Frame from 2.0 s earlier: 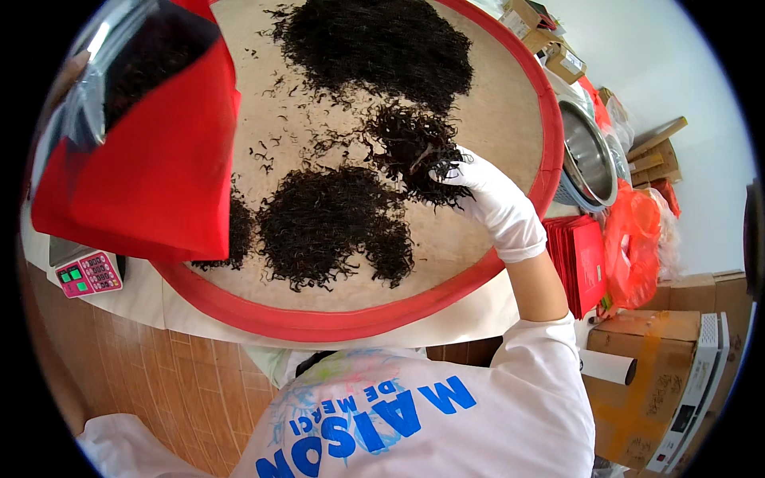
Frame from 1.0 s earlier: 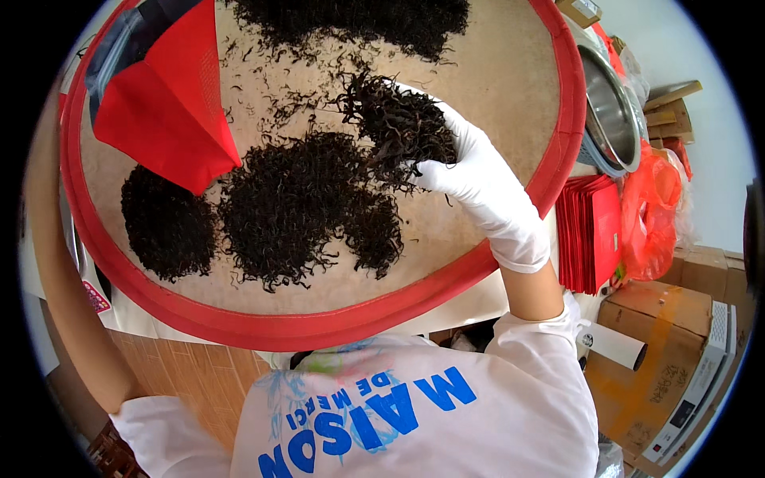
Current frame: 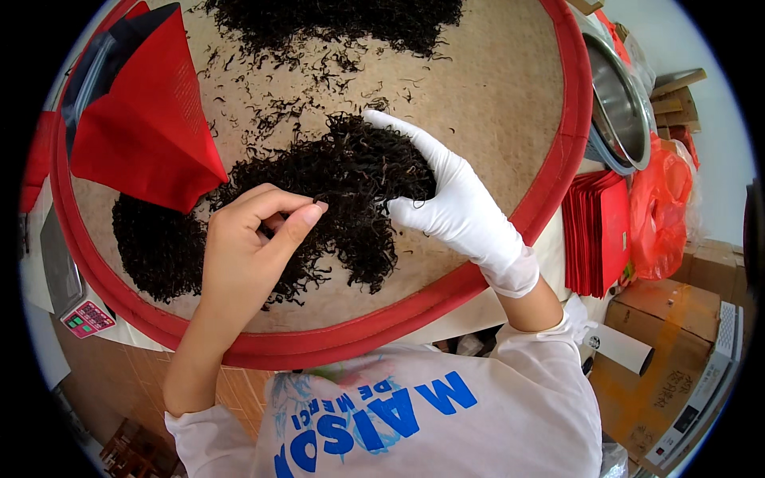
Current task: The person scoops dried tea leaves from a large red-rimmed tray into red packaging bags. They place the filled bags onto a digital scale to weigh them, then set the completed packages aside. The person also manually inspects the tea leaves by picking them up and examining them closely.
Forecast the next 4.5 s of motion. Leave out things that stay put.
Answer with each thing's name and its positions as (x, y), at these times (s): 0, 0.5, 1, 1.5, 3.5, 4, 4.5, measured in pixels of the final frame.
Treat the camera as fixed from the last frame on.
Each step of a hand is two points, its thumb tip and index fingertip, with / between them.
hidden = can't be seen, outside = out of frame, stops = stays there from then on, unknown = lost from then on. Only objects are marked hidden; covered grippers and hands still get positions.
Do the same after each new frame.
red foil-lined tea bag: (146, 117) (146, 117) (146, 117) (153, 112) hidden hidden (133, 169)
handful of dried tea leaves: (388, 161) (388, 159) (390, 154) (157, 20) hidden hidden hidden
single dried tea stem: (325, 200) (284, 201) hidden hidden hidden hidden hidden
handful of dried tea leaves: hidden hidden hidden hidden hidden (288, 216) (310, 157)
left hand: (314, 212)/(314, 208) (268, 200)/(307, 201) (245, 201)/(263, 188) unknown
right hand: (385, 206)/(370, 120) (391, 200)/(372, 119) (391, 198)/(380, 116) (120, 32)/(132, 7) (349, 248)/(331, 169) (306, 234)/(263, 199) (287, 122)/(276, 123)

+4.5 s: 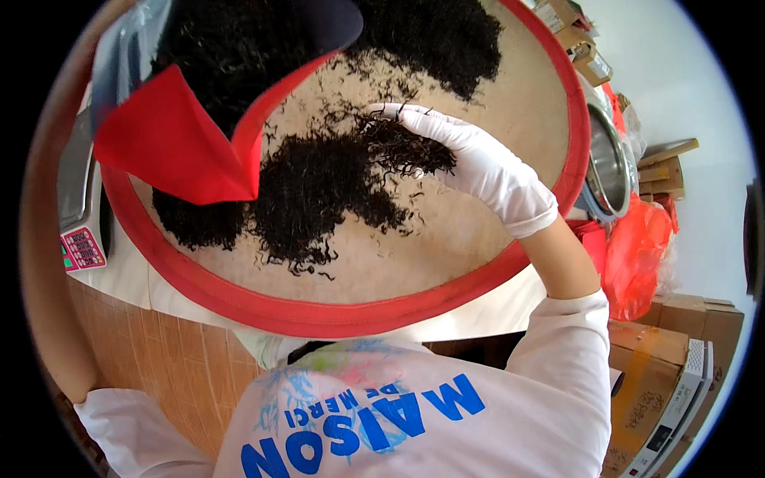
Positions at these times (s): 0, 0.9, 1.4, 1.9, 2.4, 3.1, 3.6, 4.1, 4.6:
red foil-lined tea bag: (209, 102) (296, 90) (260, 99) (282, 168) (251, 109) (129, 116) hidden (49, 160) (49, 152)
left hand: (131, 5)/(157, 4) outside/(232, 9) (179, 26)/(205, 13) (140, 105)/(154, 67) (129, 26)/(156, 0) unknown
right hand: (406, 116)/(382, 114) outside (288, 151)/(265, 140) (326, 85)/(256, 69) outside (444, 52)/(409, 22) (308, 116)/(288, 123) (312, 119)/(296, 127) (289, 121)/(280, 131)

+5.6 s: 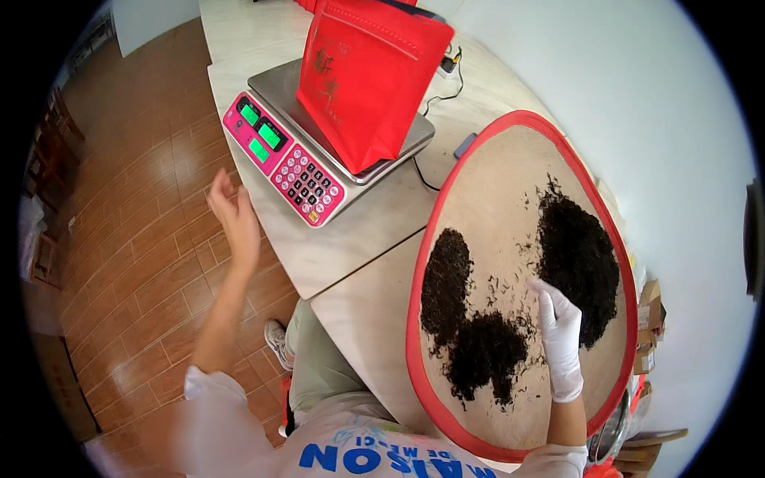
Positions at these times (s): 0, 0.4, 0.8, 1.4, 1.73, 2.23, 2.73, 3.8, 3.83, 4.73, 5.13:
red foil-lined tea bag: (365, 81) (365, 81) (365, 81) (338, 91) (345, 100) (365, 100) stops
pinch of dried tea leaves: hidden hidden hidden hidden hidden (385, 38) (418, 26) (557, 67) (572, 86) hidden hidden
left hand: (241, 189)/(221, 172) (251, 241)/(232, 221) (345, 7)/outside (305, 69)/(324, 55) (298, 63)/(319, 45) (283, 28)/(303, 11) (236, 12)/(251, 2) outside (350, 4)/(355, 3) (357, 52)/(355, 53) (379, 30)/(379, 28)
right hand: (540, 295)/(534, 287) (485, 118)/(471, 85) (412, 33)/(415, 19) (370, 105)/(394, 65) (397, 74)/(394, 72) (399, 36)/(395, 38) (431, 22)/(431, 27) (568, 65)/(554, 64) (586, 87)/(572, 85) (485, 302)/(498, 295) (481, 242)/(488, 235)

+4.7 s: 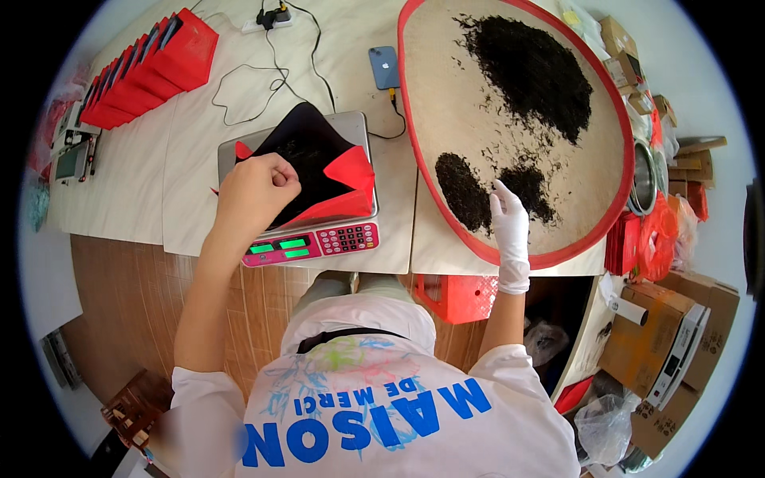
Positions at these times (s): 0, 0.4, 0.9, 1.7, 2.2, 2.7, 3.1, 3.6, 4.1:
pinch of dried tea leaves: hidden hidden hidden hidden (300, 154) (294, 160) (309, 131) (558, 146) hidden
left hand: (289, 185)/(286, 183) (284, 165)/(279, 162) (167, 237)/(168, 229) (174, 271)/(176, 263) (176, 267)/(177, 258) (182, 256)/(182, 249) (185, 254)/(186, 246) (178, 241)/(180, 234) (182, 227)/(183, 216)
right hand: (494, 196)/(497, 181) (468, 179)/(467, 166) (448, 151)/(446, 136) (319, 175)/(300, 150) (304, 148)/(293, 138) (305, 153)/(289, 146) (317, 112)/(302, 106) (571, 152)/(560, 132) (524, 188)/(522, 185)

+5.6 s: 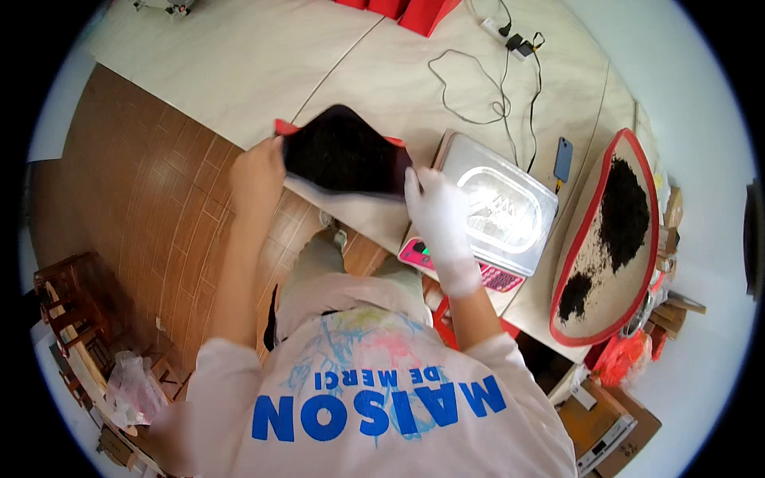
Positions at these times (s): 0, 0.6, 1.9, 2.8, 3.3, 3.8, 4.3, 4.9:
red foil-lined tea bag: (343, 153) (350, 145) (335, 154) outside (219, 1) outside stops
left hand: (278, 141)/(274, 151) (286, 120)/(276, 137) (259, 114)/(269, 112) (221, 102)/(208, 90) (221, 102)/(208, 91) (218, 99)/(211, 87) (228, 76)/(220, 66) (456, 258)/(474, 245)
right hand: (415, 175)/(425, 191) (415, 161)/(422, 180) (372, 157)/(386, 164) outside (208, 2)/(215, 13) (235, 14)/(244, 29) (381, 264)/(375, 271) (386, 371)/(380, 371)

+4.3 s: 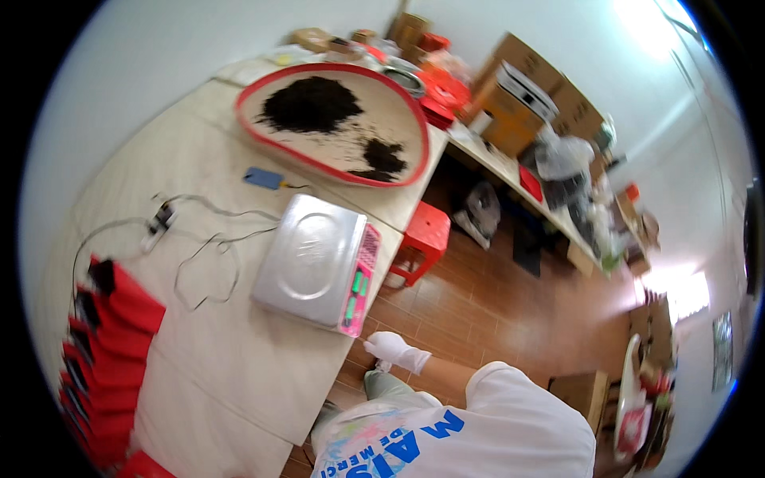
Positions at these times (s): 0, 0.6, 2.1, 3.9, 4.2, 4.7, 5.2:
red foil-lined tea bag: (438, 110) (438, 110) (435, 102) (453, 185) (449, 227) (453, 232) (425, 217)
left hand: (216, 477)/outside (351, 289)/(338, 276) (345, 189)/(336, 186) (446, 235)/(443, 228) (447, 249)/(441, 246) (436, 240)/(428, 246) (447, 198)/(441, 203)
right hand: (363, 346)/(370, 349) (461, 323)/(462, 327) (431, 117)/(436, 109) (434, 136)/(425, 138) (427, 152)/(421, 152) (457, 214)/(456, 220) (439, 206)/(423, 207)

